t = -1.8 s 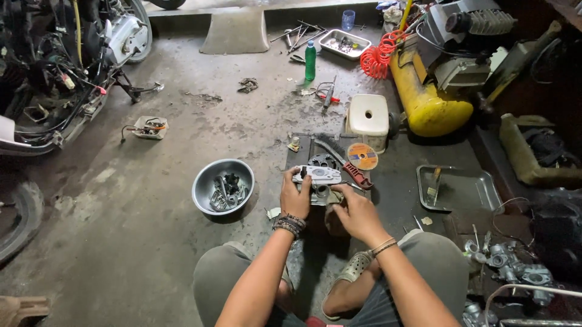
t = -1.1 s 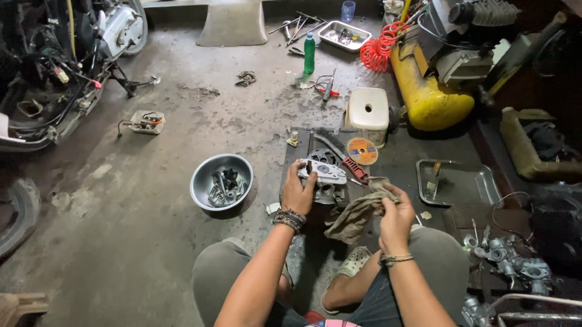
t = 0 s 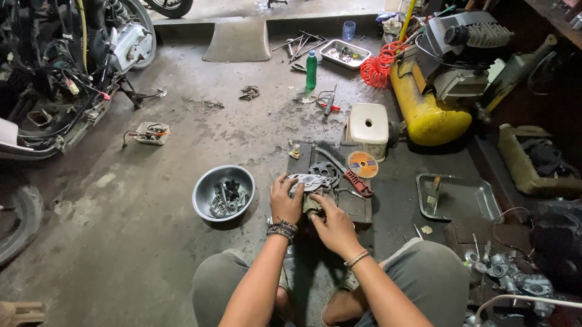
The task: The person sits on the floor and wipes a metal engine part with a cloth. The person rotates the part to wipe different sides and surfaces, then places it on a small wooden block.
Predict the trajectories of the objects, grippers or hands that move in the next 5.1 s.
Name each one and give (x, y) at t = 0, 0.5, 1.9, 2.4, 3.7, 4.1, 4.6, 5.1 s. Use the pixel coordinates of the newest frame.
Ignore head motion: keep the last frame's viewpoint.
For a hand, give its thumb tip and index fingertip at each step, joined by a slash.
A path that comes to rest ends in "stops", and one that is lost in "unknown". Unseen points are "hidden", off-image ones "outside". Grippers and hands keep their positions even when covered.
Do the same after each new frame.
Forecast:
dirty olive-gray cloth: (314, 206) (348, 220) (330, 206) (325, 213) (324, 217) (326, 214) (324, 204) (323, 209)
left hand: (304, 183)/(297, 179) (294, 182)/(293, 178) (314, 193)/(294, 181) stops
right hand: (313, 216)/(310, 196) (368, 213)/(363, 205) (332, 221)/(326, 211) (332, 211)/(319, 194) (327, 210)/(317, 189) (326, 210)/(321, 189) (324, 211)/(317, 190) (325, 215)/(320, 193)

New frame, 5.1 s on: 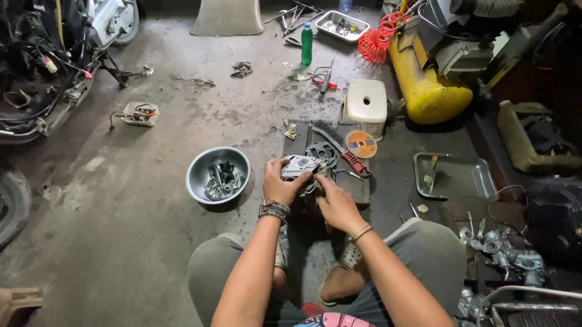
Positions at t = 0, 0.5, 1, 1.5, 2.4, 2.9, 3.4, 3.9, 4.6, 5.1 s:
dirty olive-gray cloth: (320, 193) (321, 194) (326, 191) (323, 193) (323, 187) (319, 200) (330, 206) (332, 204) (333, 204) (342, 211)
left hand: (310, 175)/(289, 162) (310, 174)/(289, 162) (311, 173)/(289, 162) (310, 174)/(289, 162) (311, 174)/(289, 162) (311, 174)/(288, 163) (312, 174)/(278, 154) (313, 175)/(283, 156) (324, 191)/(287, 159) (315, 175)/(283, 155)
right hand: (322, 199)/(317, 176) (323, 192)/(316, 175) (323, 192)/(319, 174) (321, 197)/(318, 174) (325, 201)/(317, 176) (321, 200)/(317, 176) (344, 209)/(340, 190) (345, 208)/(344, 192) (346, 207)/(344, 191) (335, 168)/(339, 161)

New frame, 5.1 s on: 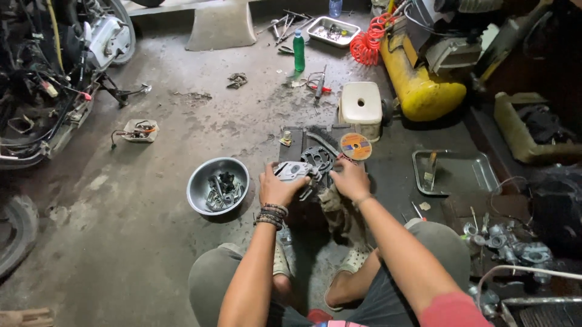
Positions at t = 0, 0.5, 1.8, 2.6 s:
silver metal cylinder head: (298, 174) (285, 164) (299, 160) (299, 167)
dirty olive-gray cloth: (340, 214) (338, 210) (348, 194) (333, 209)
dark gray engine gasket: (316, 159) (318, 160) (345, 138) (307, 147)
left hand: (308, 181)/(276, 163) (303, 173)/(267, 158) (328, 170)/(279, 153) (280, 155)/(287, 154)
right hand: (330, 172)/(334, 164) (329, 167)/(329, 164) (357, 146)/(355, 146) (318, 165)/(313, 159)

